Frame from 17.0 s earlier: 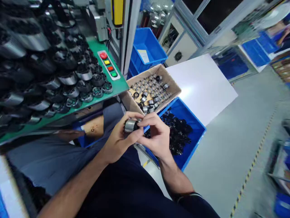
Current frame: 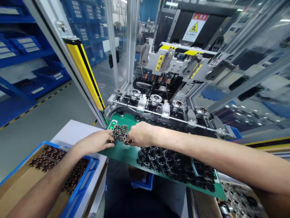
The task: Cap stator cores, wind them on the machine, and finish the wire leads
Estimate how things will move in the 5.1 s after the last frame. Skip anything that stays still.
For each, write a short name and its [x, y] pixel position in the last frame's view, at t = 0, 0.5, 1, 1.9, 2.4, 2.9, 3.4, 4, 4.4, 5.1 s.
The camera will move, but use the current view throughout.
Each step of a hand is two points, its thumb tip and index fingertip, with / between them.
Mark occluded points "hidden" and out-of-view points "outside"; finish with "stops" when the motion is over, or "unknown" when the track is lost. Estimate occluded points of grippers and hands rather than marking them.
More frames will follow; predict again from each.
copper-wound stator: [178, 104] [178, 104] [178, 104] [179, 105] [179, 104] [174, 110] [107, 149] hidden hidden hidden
copper-wound stator: [202, 111] [202, 111] [202, 111] [217, 104] [186, 118] [153, 132] [118, 148] hidden hidden hidden
black-capped stator core: hidden hidden hidden hidden hidden hidden hidden [151, 154] [166, 170] [130, 162]
black-capped stator core: hidden hidden hidden hidden hidden hidden hidden [168, 161] [186, 180] [260, 217]
left hand: [113, 144]/[108, 147] [108, 145]/[110, 142] [176, 109]/[176, 103] [180, 111]/[175, 105] [181, 109]/[176, 105] [180, 119]/[164, 120] [108, 151]/[108, 150] [155, 156]/[157, 152] [173, 182]/[162, 160] [135, 164]/[129, 154]
right hand: [131, 144]/[132, 143] [130, 142]/[128, 135] [206, 110]/[207, 107] [210, 114]/[213, 114] unknown

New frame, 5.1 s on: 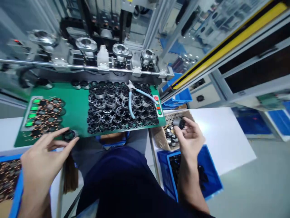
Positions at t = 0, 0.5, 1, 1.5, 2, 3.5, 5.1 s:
black-capped stator core: [69, 135] [78, 133] [73, 133] [80, 131] [66, 128] [122, 43] [121, 49]
black-capped stator core: [179, 124] [170, 123] [170, 122] [170, 122] [177, 116] [150, 48] [149, 52]
left hand: [76, 134]/[69, 127] [82, 133]/[74, 127] [79, 133]/[68, 129] [83, 131]/[75, 124] [75, 127]/[68, 107] [130, 48]/[121, 40] [78, 109]/[72, 100]
right hand: [174, 125]/[183, 117] [165, 123]/[169, 119] [164, 122]/[170, 119] [166, 123]/[170, 117] [172, 115]/[175, 111] [147, 55]/[146, 46] [119, 105]/[114, 102]

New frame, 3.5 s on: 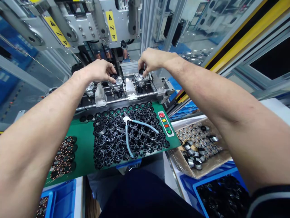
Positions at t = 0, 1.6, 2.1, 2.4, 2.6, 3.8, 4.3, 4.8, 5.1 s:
black-capped stator core: hidden [71, 154] [84, 173] [86, 169] [83, 172] [77, 174] [25, 93] [52, 87] [56, 89]
black-capped stator core: hidden [98, 149] [185, 146] [177, 146] [180, 147] [181, 146] [82, 85] [85, 84] [86, 84]
left hand: [121, 80]/[114, 74] [76, 159]/[71, 150] [88, 174]/[87, 162] [87, 175]/[82, 156] [88, 173]/[83, 158] [89, 187]/[95, 160] [43, 100]/[37, 89] [57, 93]/[58, 84] [59, 94]/[61, 85]
right hand: [141, 78]/[138, 71] [106, 158]/[103, 152] [175, 147]/[181, 139] [172, 148]/[177, 140] [170, 147]/[175, 139] [176, 145]/[182, 138] [87, 93]/[79, 84] [89, 88]/[83, 83] [89, 89]/[84, 83]

